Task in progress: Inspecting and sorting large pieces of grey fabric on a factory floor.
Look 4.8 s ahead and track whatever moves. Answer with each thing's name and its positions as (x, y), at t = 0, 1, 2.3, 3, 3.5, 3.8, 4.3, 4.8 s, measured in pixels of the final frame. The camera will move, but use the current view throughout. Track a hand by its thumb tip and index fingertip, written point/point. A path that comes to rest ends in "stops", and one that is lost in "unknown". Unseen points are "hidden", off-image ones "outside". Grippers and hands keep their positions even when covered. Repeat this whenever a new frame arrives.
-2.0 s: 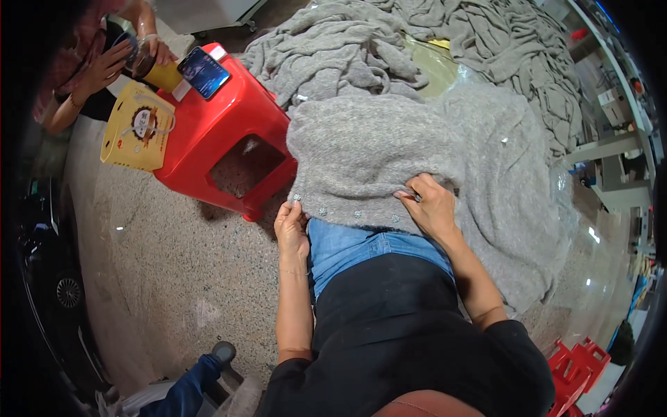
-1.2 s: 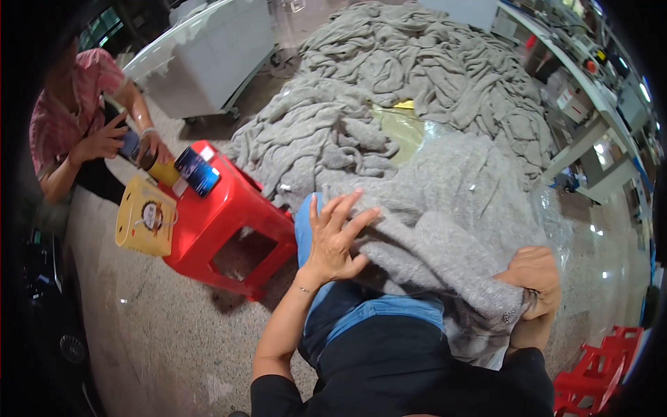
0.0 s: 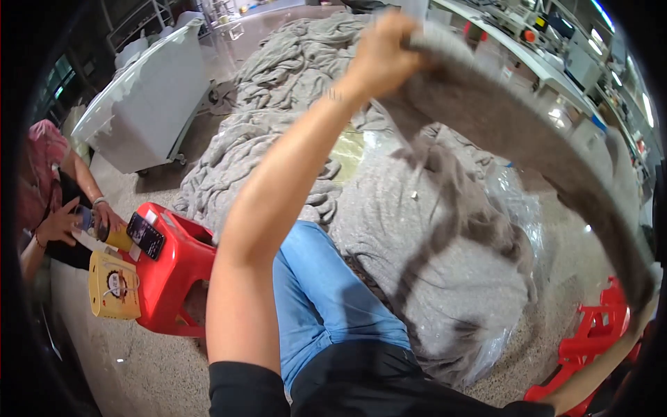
grey knit cardigan: (516, 141) (432, 219) stops
grey knit cardigan: (235, 177) (237, 168) (304, 39) (249, 186) (251, 197) (254, 185) (248, 190) (239, 202)
left hand: (420, 59)/(424, 40) (261, 200)/(255, 201) unknown

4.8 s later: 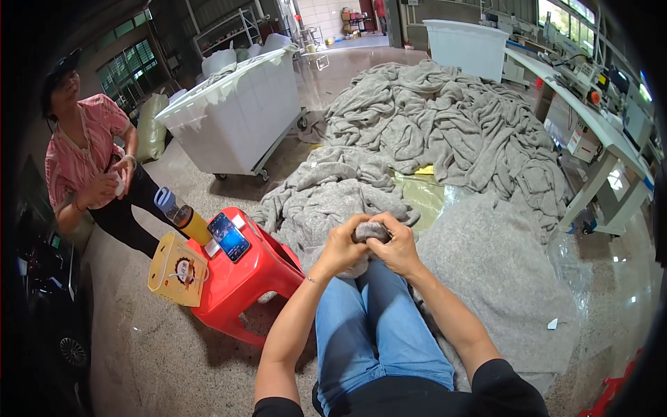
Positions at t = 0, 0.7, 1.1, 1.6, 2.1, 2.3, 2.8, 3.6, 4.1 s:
grey knit cardigan: (352, 235) (337, 183) (322, 203) (316, 203) (374, 297) (373, 306) stops
small thread snips: hidden (388, 185) (419, 218) (423, 302) (422, 359) stops
left hand: (369, 242)/(370, 221) (302, 81)/(306, 74) (272, 99)/(278, 86) (253, 117)/(277, 110) (305, 305)/(305, 301) (318, 333)/(315, 323) (320, 334)/(307, 319) (315, 334)/(314, 324) (317, 334)/(311, 323)
right hand: (369, 239)/(371, 223) (379, 180)/(383, 178) (392, 233)/(395, 206) (370, 203)/(361, 193) (428, 357)/(427, 349) (414, 372)/(412, 361) (420, 367)/(418, 361) stops

